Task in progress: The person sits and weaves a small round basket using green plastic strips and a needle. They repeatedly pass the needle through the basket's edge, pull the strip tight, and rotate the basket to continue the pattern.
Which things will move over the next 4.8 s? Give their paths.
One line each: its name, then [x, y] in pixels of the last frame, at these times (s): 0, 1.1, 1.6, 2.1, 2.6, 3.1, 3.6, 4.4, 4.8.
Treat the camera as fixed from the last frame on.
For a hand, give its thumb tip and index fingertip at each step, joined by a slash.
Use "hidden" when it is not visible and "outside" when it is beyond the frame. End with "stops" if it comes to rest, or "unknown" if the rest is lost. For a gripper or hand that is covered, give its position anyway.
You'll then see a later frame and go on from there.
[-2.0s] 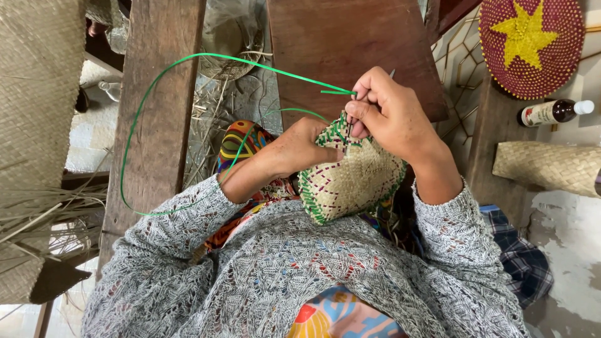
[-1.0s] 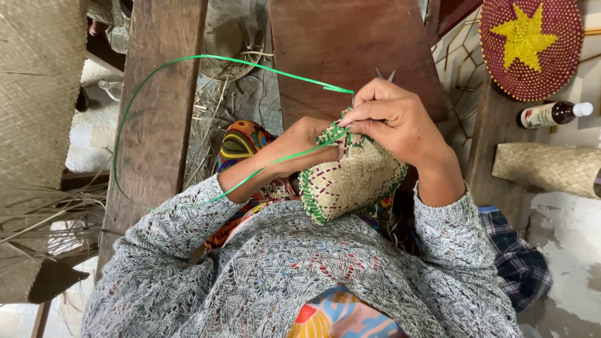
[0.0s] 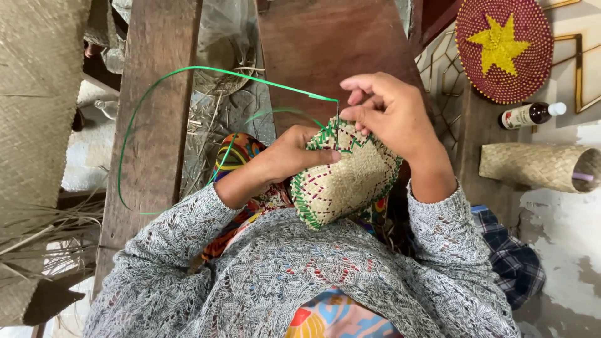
left hand: [337, 159]/[336, 156] [333, 174]/[335, 157] [326, 171]/[326, 158] [327, 168]/[326, 154] [327, 178]/[326, 155] [331, 149]/[331, 151] [335, 160]/[335, 151] [339, 167]/[339, 156] [331, 169]/[338, 144]
right hand: [340, 115]/[341, 94] [336, 112]/[338, 110] [334, 113]/[339, 111] [333, 116]/[338, 112] [336, 111]/[343, 101] [338, 107]/[347, 102] [340, 104]/[344, 106] [341, 112]/[345, 111] [345, 105]/[348, 106]

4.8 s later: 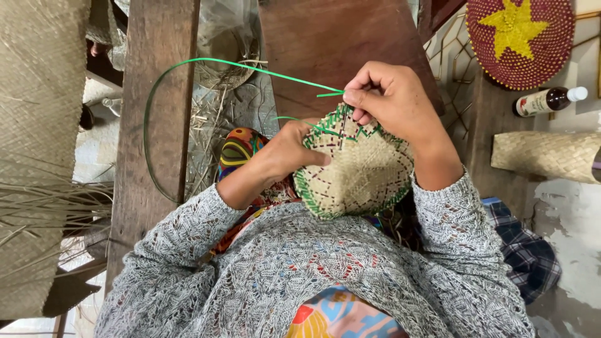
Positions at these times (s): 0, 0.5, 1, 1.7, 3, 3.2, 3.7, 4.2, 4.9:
round woven straw basket with green rim: [354, 163] [377, 148] [377, 158] [368, 101] [349, 97] [331, 68] [311, 70] [259, 7] [233, 1]
metal needle: [343, 122] [346, 117] [350, 121] [329, 111] [332, 134] hidden hidden hidden hidden
long green plastic strip: [153, 88] [159, 85] [165, 83] [95, 59] outside [220, 10] [198, 31] [254, 73] [217, 62]
left hand: [334, 162]/[341, 136] [349, 150]/[347, 134] [357, 162]/[352, 132] [343, 130]/[329, 104] [309, 115]/[305, 89] [284, 102]/[282, 78] [262, 102]/[251, 86] [197, 70]/[183, 52] [181, 75]/[159, 61]
right hand: [347, 96]/[350, 96] [339, 92]/[344, 97] [342, 99]/[347, 101] [358, 121]/[362, 119] [327, 135]/[326, 137] [333, 152]/[328, 139] [335, 140]/[334, 139] [370, 135]/[369, 131] [380, 122]/[379, 123]

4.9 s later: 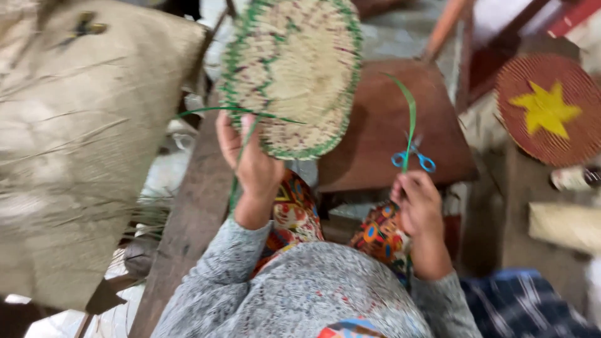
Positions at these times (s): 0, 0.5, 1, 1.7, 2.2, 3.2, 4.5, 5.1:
round woven straw basket with green rim: [291, 75] [329, 104] [350, 122] [360, 138] [305, 107] [356, 152] [360, 174] [355, 192]
metal needle: hidden [390, 187] hidden hidden hidden hidden hidden [359, 227]
long green plastic strip: [268, 115] [291, 137] [323, 153] [334, 162] [383, 184] [365, 264] [386, 279] [389, 314]
left hand: [244, 122]/[230, 112] [282, 141]/[276, 132] [303, 151]/[300, 140] [315, 155]/[308, 147] [262, 139]/[254, 136] [314, 163]/[305, 154] [322, 192]/[320, 180] [334, 206]/[333, 195]
right hand: [404, 177]/[403, 178] [392, 171]/[397, 171] [377, 173]/[385, 169] [361, 179]/[364, 182] [455, 217]/[454, 217] [367, 209]/[368, 207] [354, 205]/[359, 208] [347, 225]/[351, 220]

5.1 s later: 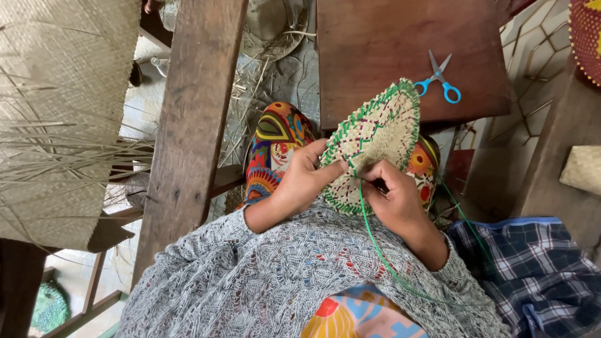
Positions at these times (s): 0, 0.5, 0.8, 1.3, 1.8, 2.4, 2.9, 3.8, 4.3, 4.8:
round woven straw basket with green rim: [374, 146] [374, 140] [374, 140] [368, 141] [368, 141] [370, 139] [358, 93] [363, 126] [368, 137] [368, 141]
metal needle: [374, 184] [372, 186] [373, 185] [373, 186] [375, 186] [377, 186] [379, 170] [382, 138] [380, 140] [380, 143]
long green plastic strip: [399, 279] [397, 282] [396, 281] [397, 281] [398, 282] [402, 278] [387, 256] [538, 143] [470, 196] [462, 205]
left hand: [347, 161]/[346, 148] [340, 155]/[337, 150] [330, 148]/[336, 144] [337, 149]/[335, 149] [337, 146]/[338, 151] [339, 150]/[336, 156] [329, 125]/[331, 124] [336, 130]/[343, 134] [338, 133]/[345, 145] [340, 141]/[342, 155]
right hand: [360, 182]/[365, 176] [363, 183]/[365, 178] [362, 183]/[364, 178] [360, 182]/[364, 178] [362, 182]/[366, 178] [363, 181]/[366, 177] [380, 154]/[383, 157] [391, 120]/[399, 122] [402, 117]/[406, 117] [398, 122]/[403, 123]

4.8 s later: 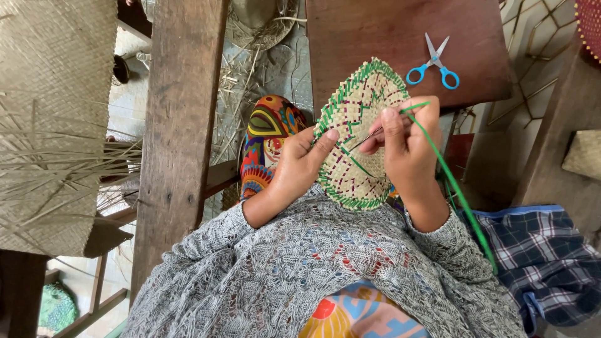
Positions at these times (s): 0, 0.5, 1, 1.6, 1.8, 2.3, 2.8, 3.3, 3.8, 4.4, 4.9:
round woven straw basket with green rim: [362, 131] [362, 131] [355, 139] [360, 137] [360, 134] [357, 138] [356, 140] [362, 137] [364, 134] [375, 119] [375, 123]
metal needle: [373, 133] [372, 131] [366, 136] [365, 141] [361, 139] [362, 138] [365, 136] [366, 137] [376, 133] [388, 128] [401, 118]
long green plastic strip: [460, 195] [485, 176] [485, 175] [476, 199] [479, 199] [519, 150] [485, 177] [468, 191] [474, 190] [469, 208] [502, 193]
left hand: [332, 133]/[335, 147] [332, 132]/[334, 150] [321, 136]/[324, 158] [344, 155]/[336, 147] [340, 153]/[333, 143] [339, 140]/[339, 144] [332, 146]/[333, 164] [331, 144]/[332, 163] [320, 138]/[325, 163] [353, 153]/[348, 116] [336, 116]/[346, 106]
right hand: [391, 111]/[397, 110] [388, 107]/[390, 110] [374, 111]/[379, 116] [355, 173]/[359, 175] [369, 158]/[373, 153] [377, 119]/[381, 120] [377, 118]/[380, 121] [382, 121]/[386, 124] [396, 119]/[396, 122] [415, 123]/[416, 124] [431, 114]/[431, 117]

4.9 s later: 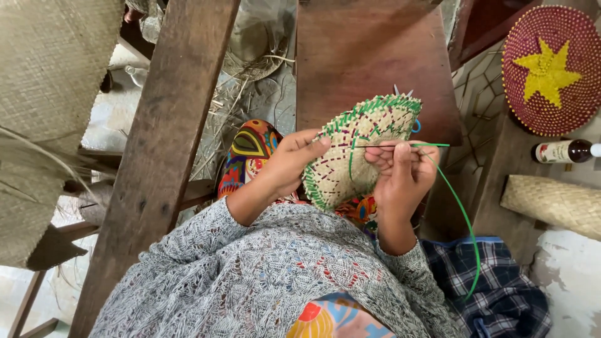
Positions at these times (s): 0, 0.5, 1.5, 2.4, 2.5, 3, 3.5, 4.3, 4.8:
metal needle: [382, 146] [380, 144] [372, 144] [369, 154] stops
long green plastic strip: [464, 214] [453, 218] [442, 214] [439, 224] [437, 221] [439, 217] [437, 221] [442, 223] [446, 220]
left hand: [325, 139]/[334, 132] [325, 120]/[347, 128] [330, 143]/[354, 149] [341, 141]/[357, 149] [338, 140]/[355, 148] [340, 159]/[342, 149] stops
right hand: [407, 144]/[406, 147] [403, 142]/[406, 146] [388, 130]/[392, 132] [382, 143]/[387, 146] [382, 143]/[386, 146] [389, 139]/[392, 143] [391, 140]/[393, 143] [396, 140]/[397, 143] [397, 139]/[397, 141]

